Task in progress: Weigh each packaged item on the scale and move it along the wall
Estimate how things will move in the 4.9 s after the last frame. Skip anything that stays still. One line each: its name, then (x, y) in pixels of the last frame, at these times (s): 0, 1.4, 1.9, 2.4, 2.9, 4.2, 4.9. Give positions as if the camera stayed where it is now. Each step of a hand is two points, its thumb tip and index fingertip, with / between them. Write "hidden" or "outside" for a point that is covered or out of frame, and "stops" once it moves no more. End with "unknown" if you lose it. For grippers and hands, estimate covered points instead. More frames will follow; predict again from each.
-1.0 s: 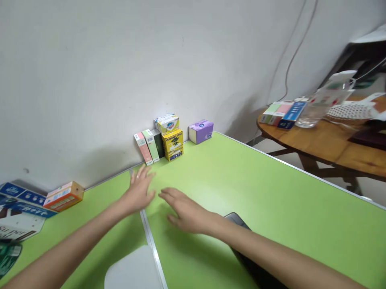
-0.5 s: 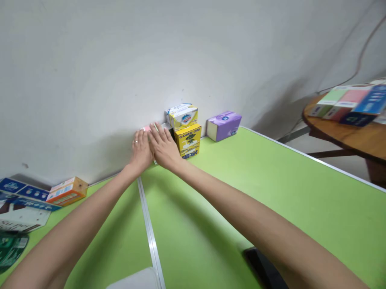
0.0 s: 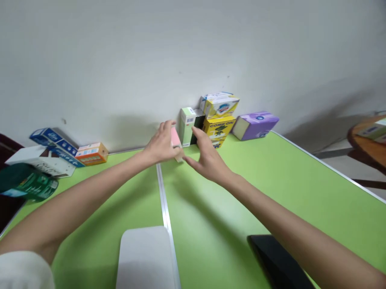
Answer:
pink toothpaste box: (176, 143) (106, 217) (92, 174) (94, 170) (87, 171) stops
light green toothpaste box: (187, 126) (187, 126) (187, 126) (187, 126) (187, 126) (187, 126) (167, 225)
left hand: (175, 149)/(175, 126) (68, 236)/(77, 218) (91, 195)/(90, 179) (96, 188)/(93, 177) (92, 205)/(99, 194) (186, 127)/(188, 112) (140, 237)/(144, 197)
right hand: (183, 157)/(189, 130) (127, 224)/(122, 206) (101, 175)/(102, 172) (103, 171)/(103, 170) (98, 195)/(95, 191) (185, 208)/(182, 202) (190, 258)/(189, 203)

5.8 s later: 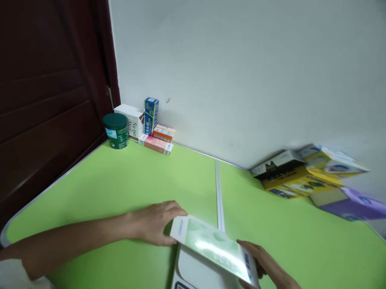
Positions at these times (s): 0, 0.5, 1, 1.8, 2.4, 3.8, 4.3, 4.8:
light green toothpaste box: (214, 249) (166, 144) (157, 139) stops
black and gold toothpaste box: (276, 165) (276, 165) (276, 165) (276, 165) (276, 165) (226, 239) (210, 256) (192, 215)
left hand: (175, 241)/(189, 215) (157, 169)/(165, 150) (154, 154)/(160, 141) (171, 189)/(184, 173) outside (242, 237)/(234, 208) (184, 258)/(195, 218) (158, 207)/(163, 179)

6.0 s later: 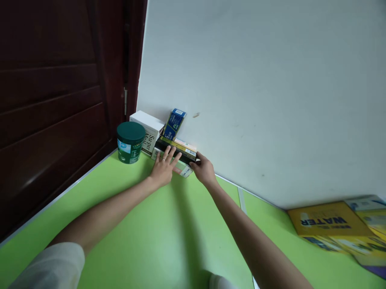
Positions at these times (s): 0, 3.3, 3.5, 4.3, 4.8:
white and yellow soap box: hidden outside outside (194, 138) (191, 143)
left hand: (170, 170)/(180, 153) outside outside/(248, 264) (191, 195)/(196, 177) (180, 173)/(189, 157)

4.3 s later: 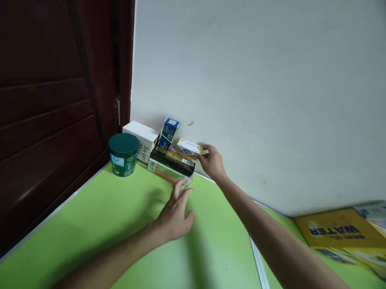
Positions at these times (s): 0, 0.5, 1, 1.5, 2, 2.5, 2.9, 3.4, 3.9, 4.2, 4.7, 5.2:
white and blue soap box: (373, 214) (373, 214) (373, 214) (373, 214) (373, 214) outside outside outside outside (221, 198) (186, 147) (184, 146)
left hand: (190, 212)/(194, 191) (177, 186)/(186, 168) (176, 183)/(184, 168) outside outside outside outside outside outside (205, 209)/(198, 191) (188, 174)/(183, 159) (190, 173)/(184, 159)
right hand: (197, 155)/(197, 148) (198, 165)/(191, 157) (202, 169)/(192, 153) outside outside outside outside outside outside (239, 209)/(236, 229) (191, 148)/(192, 155) (195, 151)/(194, 158)

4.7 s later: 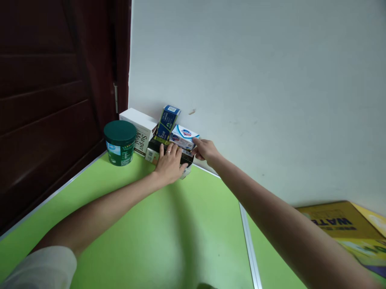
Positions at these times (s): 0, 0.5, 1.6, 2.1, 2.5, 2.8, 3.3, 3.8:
large yellow carton: (347, 229) (347, 229) (347, 229) (366, 233) outside outside outside outside
right hand: (191, 137)/(191, 145) (195, 140)/(193, 147) outside outside outside unknown

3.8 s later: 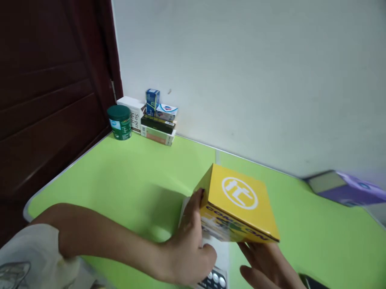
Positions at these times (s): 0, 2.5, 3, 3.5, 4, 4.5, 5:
large yellow carton: (235, 206) hidden hidden hidden (136, 126) stops
purple tissue pack: (347, 189) (347, 189) (347, 189) (337, 201) (232, 218) (226, 222) (174, 160)
left hand: (211, 250)/(198, 189) outside (374, 202)/(379, 192) (333, 207)/(320, 188) (236, 229)/(230, 194) (197, 233)/(200, 192) (155, 172)/(157, 151)

